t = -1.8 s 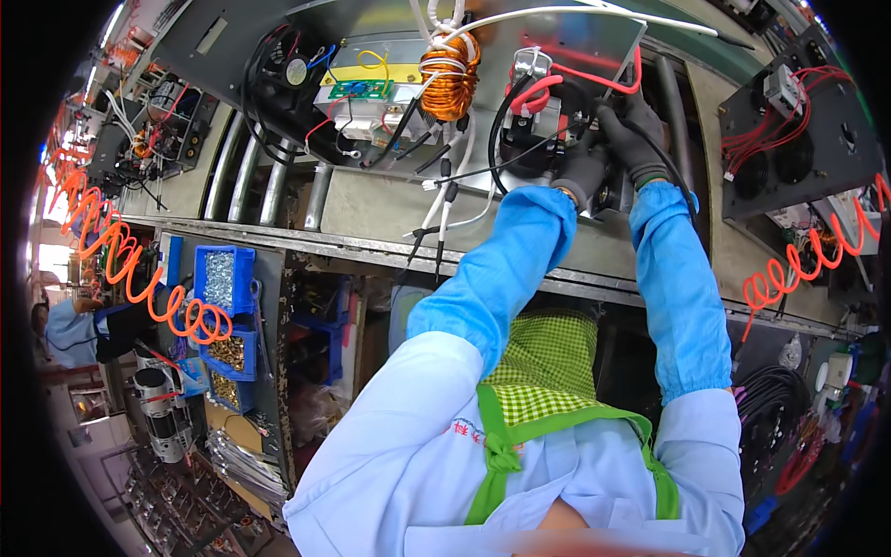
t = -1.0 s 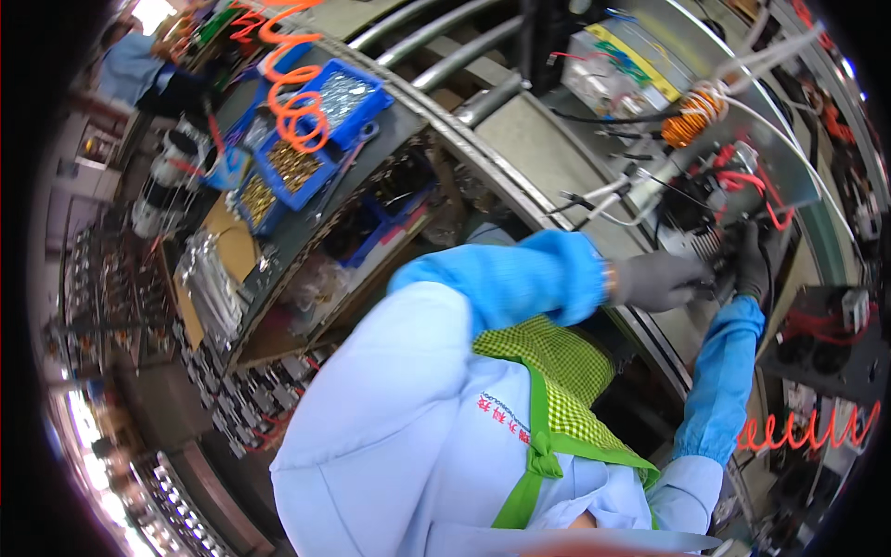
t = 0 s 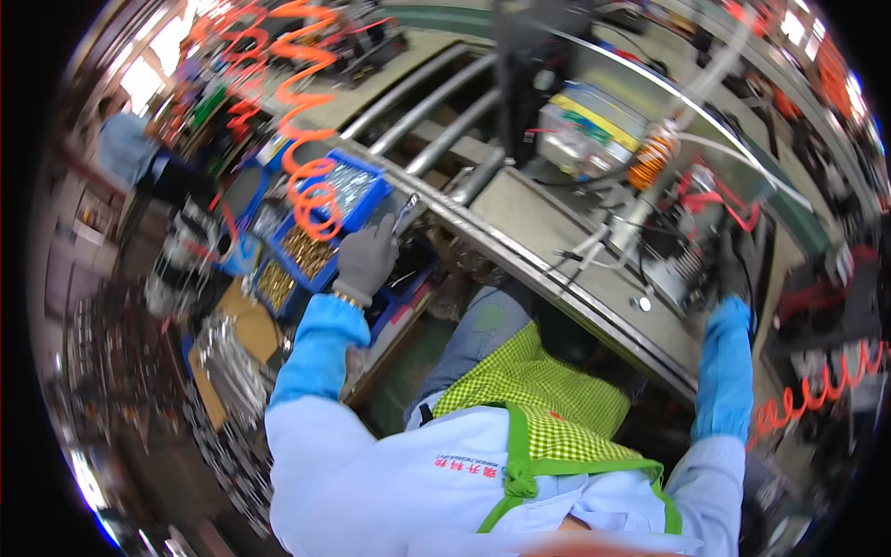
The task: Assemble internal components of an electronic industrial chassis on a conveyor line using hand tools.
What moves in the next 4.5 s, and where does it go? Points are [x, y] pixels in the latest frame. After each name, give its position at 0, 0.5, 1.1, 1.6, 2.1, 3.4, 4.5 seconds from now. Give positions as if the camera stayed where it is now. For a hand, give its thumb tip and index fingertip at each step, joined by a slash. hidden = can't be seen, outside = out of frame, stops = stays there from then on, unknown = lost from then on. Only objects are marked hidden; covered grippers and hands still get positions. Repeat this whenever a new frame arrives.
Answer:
silver ratcheting combination wrench: [401, 221] [674, 306] [682, 301] [687, 296] [690, 302] [696, 284] [698, 289]
thick black cable: [748, 278] [744, 286] [743, 286] [745, 287] [738, 293] [737, 296] [736, 303]
left hand: [392, 239]/[391, 222] [681, 293]/[676, 307] [706, 295]/[702, 294] [669, 347]/[675, 289] [681, 340]/[682, 286] [697, 316]/[694, 284] [701, 323]/[689, 293]
right hand: [729, 233]/[735, 220] [722, 221]/[725, 222] [720, 222]/[721, 225] [721, 219]/[725, 220] [720, 226]/[721, 231] stops

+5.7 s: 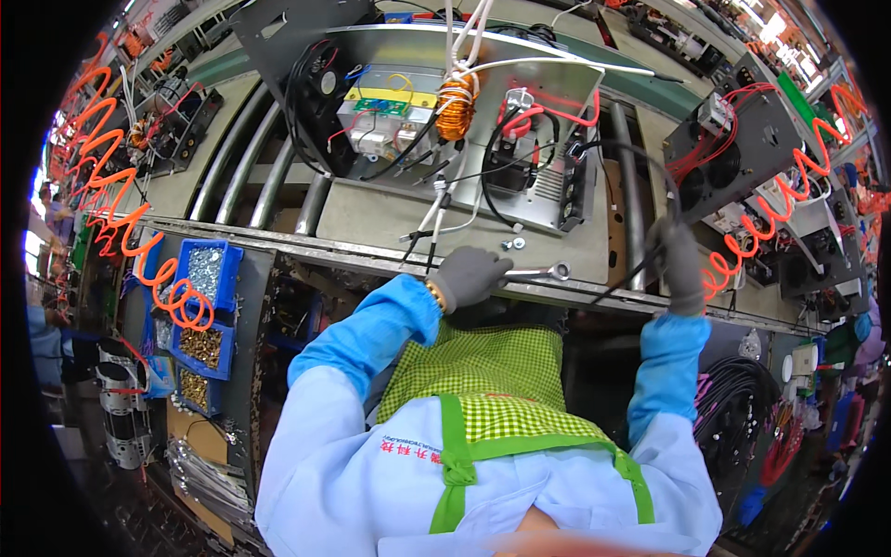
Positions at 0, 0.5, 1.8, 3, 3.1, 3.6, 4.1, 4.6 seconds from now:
silver ratcheting combination wrench: [518, 273] [503, 248] hidden [508, 243] stops
thick black cable: [674, 195] [655, 173] [556, 151] [526, 183] stops
pair of white coil cables: [476, 24] [476, 24] [476, 24] [543, 23] [583, 25] [594, 118] [597, 112] [598, 89]
left hand: [500, 283]/[509, 266] [478, 266]/[484, 249] [578, 200]/[568, 185] [569, 106]/[571, 75] [560, 75]/[562, 35] [560, 95]/[554, 87] [563, 85]/[555, 82] [557, 93]/[553, 79]
right hand: [661, 222]/[654, 242] [678, 155]/[656, 164] [537, 217]/[538, 208] [596, 20]/[593, 7] [669, 50]/[669, 40] [648, 175]/[655, 173] [634, 167]/[648, 151] [632, 149]/[611, 158]

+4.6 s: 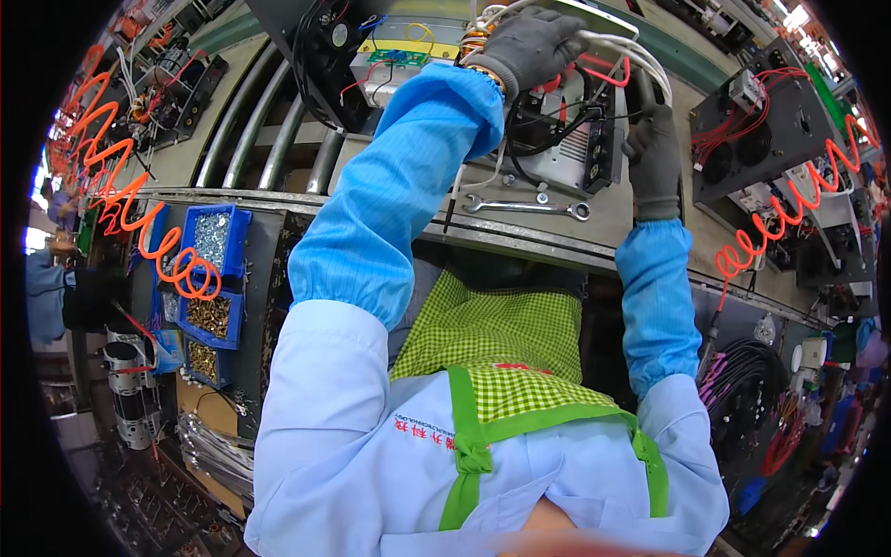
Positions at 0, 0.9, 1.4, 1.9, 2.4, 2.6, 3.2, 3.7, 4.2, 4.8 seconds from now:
pair of white coil cables: [626, 49] [579, 58] [587, 64] [589, 67] [583, 65] [601, 72] [586, 66] [601, 62] [581, 62] [582, 61]
left hand: [584, 49]/[579, 35] [551, 206]/[551, 205] [599, 175]/[599, 165] [593, 153]/[594, 147] [592, 156]/[594, 155] [600, 155]/[602, 155] [601, 153]/[606, 151] [608, 164]/[607, 155] [598, 159]/[597, 150] [599, 153]/[594, 146]
right hand: [660, 112]/[639, 120] [603, 133]/[605, 127] [604, 137]/[610, 132] [604, 137]/[608, 134] [597, 133]/[607, 128] [612, 136]/[629, 136] [600, 133]/[609, 134] [615, 143]/[625, 146] [601, 135]/[615, 137] [599, 130]/[607, 128]

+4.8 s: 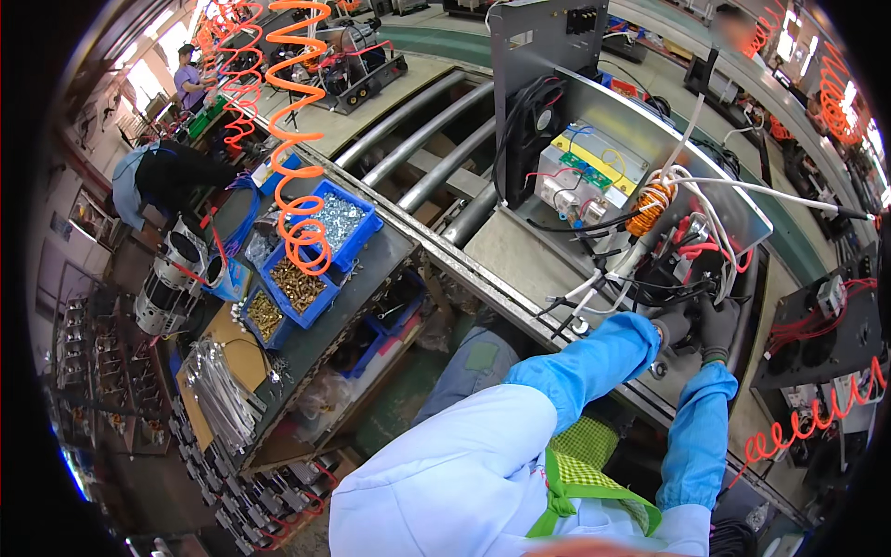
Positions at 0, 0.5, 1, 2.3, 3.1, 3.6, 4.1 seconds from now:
silver ratcheting combination wrench: [654, 368] [654, 368] [654, 368] [654, 368] [632, 368] [665, 362] [667, 360]
left hand: [695, 316]/[693, 307] [697, 322]/[692, 312] [688, 312]/[691, 297] [666, 373]/[682, 361] [638, 366]/[643, 370] [681, 362]/[679, 360] [650, 413]/[658, 357]

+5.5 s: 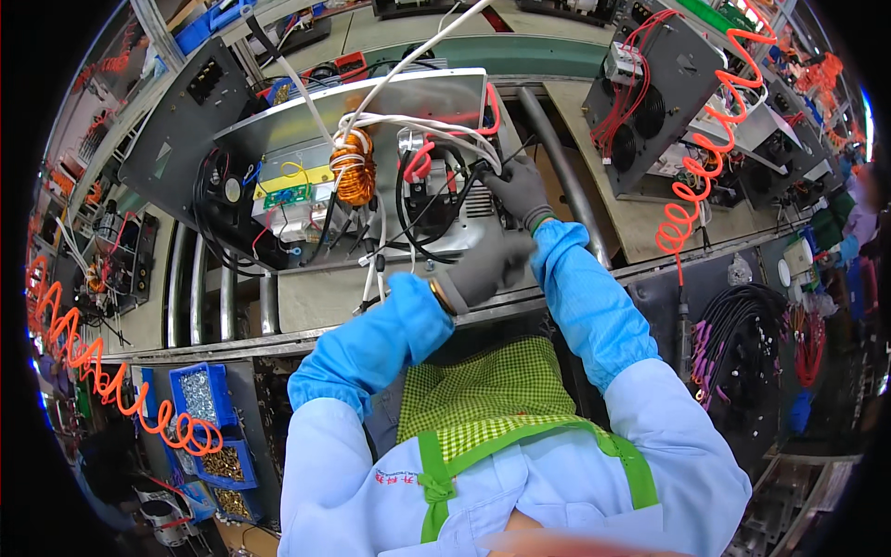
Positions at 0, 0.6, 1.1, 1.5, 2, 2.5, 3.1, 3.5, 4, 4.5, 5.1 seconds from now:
silver ratcheting combination wrench: hidden [500, 260] [501, 260] [501, 260] [501, 260] [502, 253] [502, 243] [496, 247] [500, 243] [447, 295] [221, 427]
pair of white coil cables: [443, 130] [439, 132] [436, 132] [441, 131] [428, 131] [430, 129] [434, 130] [433, 134] [417, 131] stops
left hand: [528, 256]/[524, 255] [526, 318]/[484, 254] [521, 266]/[496, 236] [528, 247]/[531, 249] [528, 306]/[518, 279] [526, 300]/[493, 238] [533, 271]/[502, 227] [529, 297]/[486, 240] [513, 239]/[512, 242] [451, 338]/[441, 300] [246, 437]/[232, 426]
right hand: [485, 181]/[500, 175] [483, 180]/[499, 178] [479, 181]/[495, 179] [485, 180]/[503, 179] [485, 183]/[502, 181] [484, 182]/[502, 183] [486, 179]/[505, 181] [482, 181]/[498, 175] [533, 134]/[524, 135] [537, 87]/[529, 87] [521, 115]/[510, 105]

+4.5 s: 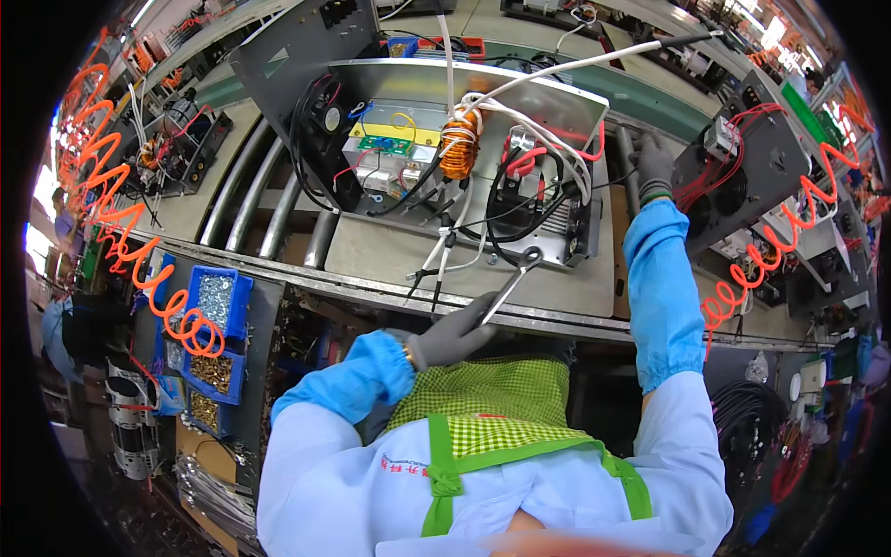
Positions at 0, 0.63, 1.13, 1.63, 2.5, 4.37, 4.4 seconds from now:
silver ratcheting combination wrench: [507, 291] [228, 333] [227, 320] [218, 311] [221, 301] stops
slim steel socket wrench: hidden hidden hidden hidden [131, 419] [523, 219] [525, 220]
left hand: [492, 332]/[494, 294] [249, 350]/[239, 335] [248, 324]/[247, 313] [246, 301]/[233, 292] [160, 448]/[155, 444] [555, 296]/[557, 283] [555, 291]/[558, 279]
right hand: [645, 134]/[637, 131] [616, 154]/[610, 140] [606, 145]/[607, 128] [625, 159]/[628, 153] [674, 212]/[674, 178] [541, 230]/[553, 230] [540, 231]/[553, 230]

